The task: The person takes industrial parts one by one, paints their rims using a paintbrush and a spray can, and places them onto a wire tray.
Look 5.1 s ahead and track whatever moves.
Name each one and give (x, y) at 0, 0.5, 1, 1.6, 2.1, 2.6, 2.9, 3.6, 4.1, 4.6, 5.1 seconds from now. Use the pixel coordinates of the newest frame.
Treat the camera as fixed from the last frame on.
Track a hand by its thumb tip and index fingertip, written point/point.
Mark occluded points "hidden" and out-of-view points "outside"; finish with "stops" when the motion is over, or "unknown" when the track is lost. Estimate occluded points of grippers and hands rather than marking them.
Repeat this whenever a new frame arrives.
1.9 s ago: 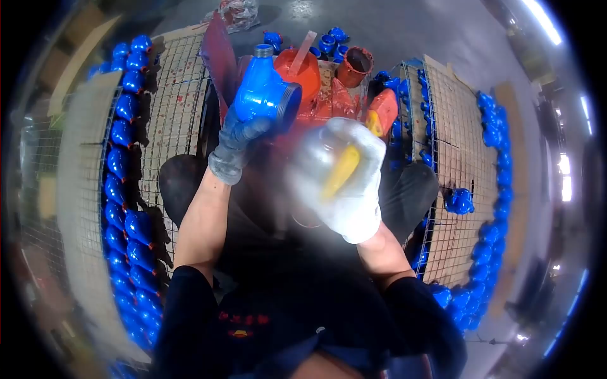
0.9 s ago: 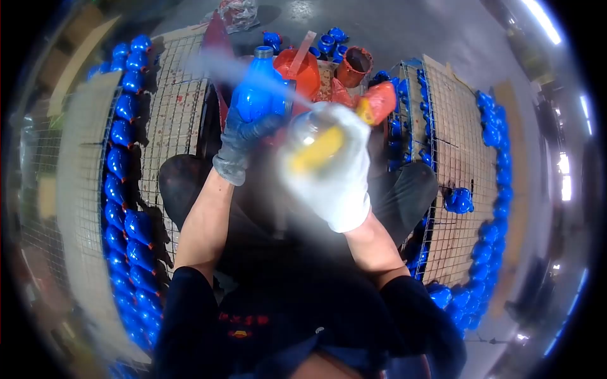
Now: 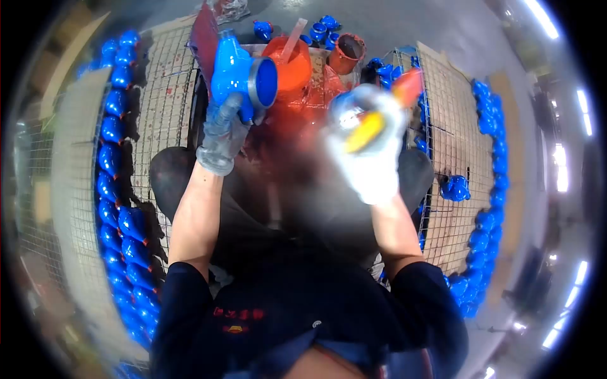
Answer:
blue metal valve housing: (239, 78) (225, 75) (222, 77) (232, 79) (234, 79) (235, 82) (234, 82) (245, 82) (239, 87) (246, 92) (250, 90)
yellow-handled paintbrush: (388, 109) (330, 118) (321, 140) (317, 114) (326, 103) (337, 95) (390, 68) (360, 115) (345, 148) (331, 178) (347, 171)
aerosol spray can with silver top: (349, 119) (308, 133) (297, 164) (275, 132) (286, 123) (294, 111) (358, 73) (346, 70) stops
white aerosol spray can: hidden hidden hidden hidden hidden hidden (335, 169) (335, 169) (327, 170) (313, 223) (315, 203)
left hand: (235, 96)/(245, 69) (211, 94)/(228, 72) (208, 97)/(228, 70) (231, 101)/(244, 69) (236, 104)/(244, 70) (240, 105)/(242, 68) (217, 105)/(240, 77) (207, 88)/(241, 73) (198, 103)/(243, 78) (223, 110)/(248, 83) (239, 111)/(252, 86)
right hand: (322, 139)/(352, 98) (288, 153)/(303, 117) (285, 167)/(288, 139) (262, 164)/(263, 116) (265, 147)/(284, 95) (270, 130)/(303, 80) (344, 76)/(376, 52) (340, 127)/(350, 116) (332, 165)/(337, 152) (316, 222)/(325, 188) (305, 221)/(314, 178)

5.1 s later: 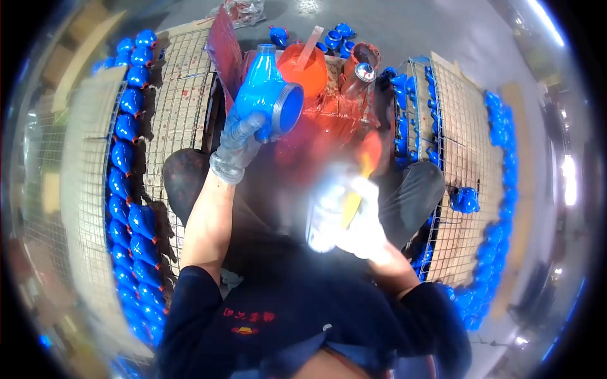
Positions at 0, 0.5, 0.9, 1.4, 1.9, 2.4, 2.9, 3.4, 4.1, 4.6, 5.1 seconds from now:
blue metal valve housing: (267, 97) (270, 98) (268, 100) (253, 97) (271, 97) (297, 176) (307, 197) (283, 191) (233, 110) (231, 90) (313, 174)
yellow-handled paintbrush: (360, 180) (379, 135) (393, 132) (359, 148) (355, 145) (402, 129) (379, 152) (366, 154) (342, 100) (322, 98) (387, 116)
white aerosol spray can: (328, 210) (325, 165) (339, 153) (338, 168) stops
left hand: (256, 117)/(269, 93) (267, 119)/(277, 83) (254, 119)/(273, 91) (198, 100)/(259, 80) (235, 107)/(266, 92) (299, 200)/(291, 149) (307, 221)/(305, 170) (247, 186)/(286, 170) (183, 120)/(247, 98) (200, 94)/(221, 73) (312, 184)/(313, 161)
right hand: (317, 228)/(328, 186) (303, 167)/(342, 119) (330, 145)/(376, 112) (337, 159)/(347, 151) (340, 153)/(343, 145) (395, 131)/(392, 119) (372, 161)/(371, 155) (365, 168)/(367, 158) (342, 109)/(341, 100) (330, 102)/(324, 98) (376, 123)/(378, 103)

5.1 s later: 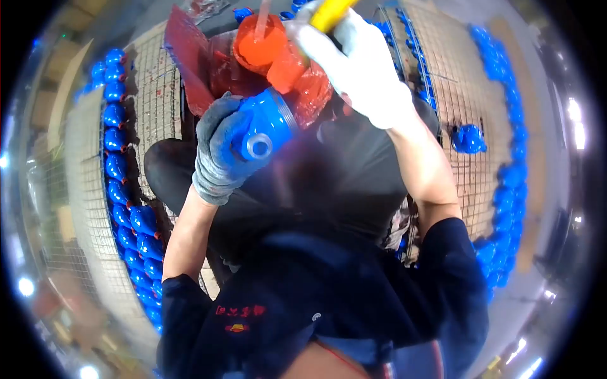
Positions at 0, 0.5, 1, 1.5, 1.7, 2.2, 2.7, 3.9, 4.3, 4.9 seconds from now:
blue metal valve housing: (260, 128) (257, 124) (202, 111) (229, 110) (268, 129) (248, 133) (181, 87) (129, 191) (131, 192) (134, 193)
blue metal valve housing: (510, 177) (510, 177) (510, 177) (510, 177) (510, 177) (510, 177) (510, 177) (510, 177) (510, 177) (518, 157)
yellow-handled paintbrush: (307, 40) (334, 89) (298, 104) (339, 22) (284, 38) (307, 57) (300, 54) (346, 51) (491, 151) (531, 165)
left hand: (270, 140)/(246, 112) (278, 146)/(228, 102) (159, 108)/(221, 86) (248, 120)/(216, 83) (277, 150)/(258, 97) (234, 134)/(246, 111) (160, 94)/(194, 60) (137, 177)/(133, 187) (116, 132)/(105, 136) (181, 61)/(170, 44)
right hand: (292, 49)/(295, 31) (306, 104)/(310, 87) (304, 131)/(297, 113) (338, 22)/(330, 6) (271, 19)/(287, 28) (298, 61)/(293, 55) (298, 58)/(295, 50) (345, 56)/(343, 40) (474, 152)/(475, 141) (522, 161)/(524, 159)

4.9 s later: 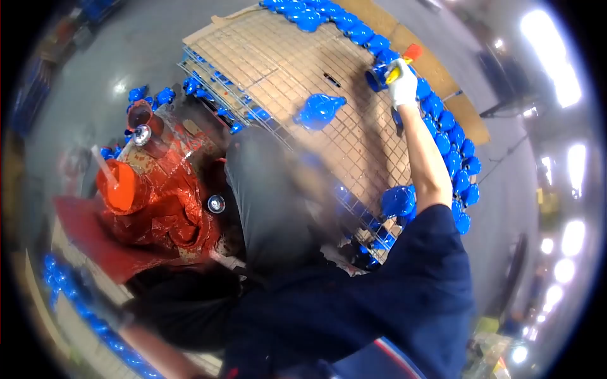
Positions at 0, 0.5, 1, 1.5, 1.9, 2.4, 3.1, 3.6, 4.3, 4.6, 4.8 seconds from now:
blue metal valve housing: (381, 73) (134, 299) (119, 312) (126, 294) (142, 292) (81, 256) (81, 264) (84, 274) (83, 264) (79, 267) (85, 259)
yellow-handled paintbrush: (400, 66) (101, 204) (135, 219) (158, 189) (116, 195) (151, 120) (106, 209) (101, 241) (85, 233) (86, 232) (88, 246)
aerosol spray can with silver top: (148, 139) (148, 139) (148, 139) (148, 139) (148, 139) (148, 139) (125, 224) (114, 254) (99, 251) (97, 252) (100, 267)
left hand: (81, 267)/(68, 259) (124, 300)/(131, 216) (126, 315)/(124, 276) (144, 305)/(124, 269) (174, 293)/(129, 277) (74, 270)/(87, 233) (91, 276)/(86, 235) (94, 287)/(83, 241) (93, 277)/(88, 238) (93, 266)/(93, 243) (100, 258)/(92, 234)
right hand: (389, 72)/(389, 69) (136, 248)/(128, 231) (137, 223)/(132, 217) (161, 193)/(151, 182) (103, 191)/(106, 189) (139, 146)/(141, 123) (127, 251)/(97, 222) (117, 277)/(88, 252) (105, 266)/(74, 244) (102, 264)/(74, 245) (108, 278)/(77, 261)

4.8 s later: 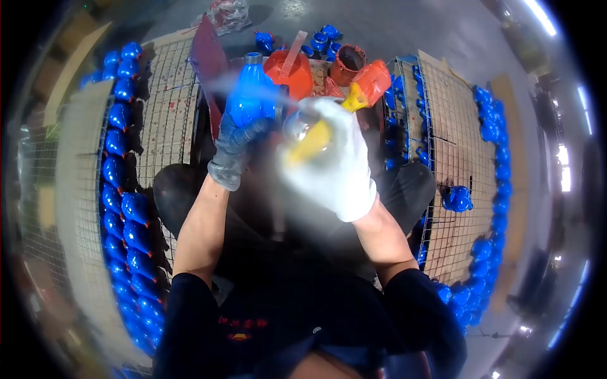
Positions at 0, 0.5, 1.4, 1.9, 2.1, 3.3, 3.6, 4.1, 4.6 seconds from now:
blue metal valve housing: (255, 99) (254, 104) (261, 107) (258, 108) (258, 112) (261, 113) (260, 113) (242, 106) (275, 135)
yellow-handled paintbrush: (341, 114) (393, 96) (355, 147) (343, 159) (355, 188) (367, 132) (379, 137) (344, 164) (378, 141)
aerosol spray can with silver top: (303, 135) (356, 103) (354, 90) stops
white aerosol spray can: (329, 177) (329, 177) (329, 177) (322, 180) (329, 226) (319, 172) (340, 156) (328, 178) (331, 174)
left hand: (270, 118)/(270, 89) (227, 118)/(254, 96) (212, 108)/(257, 94) (215, 108)/(252, 93) (214, 115)/(256, 99) (250, 135)/(258, 102) (226, 127)/(256, 111) (197, 113)/(234, 93) (281, 159)/(261, 115)
right hand: (290, 150)/(311, 103) (337, 106)/(383, 74) (334, 156)/(345, 148) (328, 180)/(333, 168) (350, 236)/(345, 206) (304, 152)/(342, 115) (333, 143)/(367, 121) (329, 170)/(332, 167) (373, 150)/(379, 137)

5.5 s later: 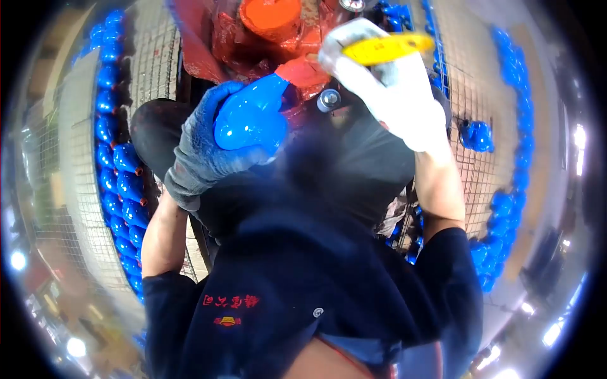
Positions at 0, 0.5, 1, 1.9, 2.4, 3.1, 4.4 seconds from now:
blue metal valve housing: (250, 117) (210, 109) (168, 19) (255, 69) (248, 69) (182, 51) (199, 60)
yellow-handled paintbrush: (341, 58) (308, 54) (300, 15) outside (347, 31) (323, 46) (288, 24)
left hand: (265, 154)/(239, 88) (211, 101)/(261, 91) (115, 40)/outside (264, 87)/(241, 46) (275, 102)/(221, 44) (136, 45)/(204, 26) (195, 53)/(242, 25)
right hand: (330, 64)/(326, 56) (311, 67)/(314, 57) (301, 23)/(298, 14) outside (313, 39)/(315, 25) (331, 68)/(323, 50) (295, 32)/(292, 24)

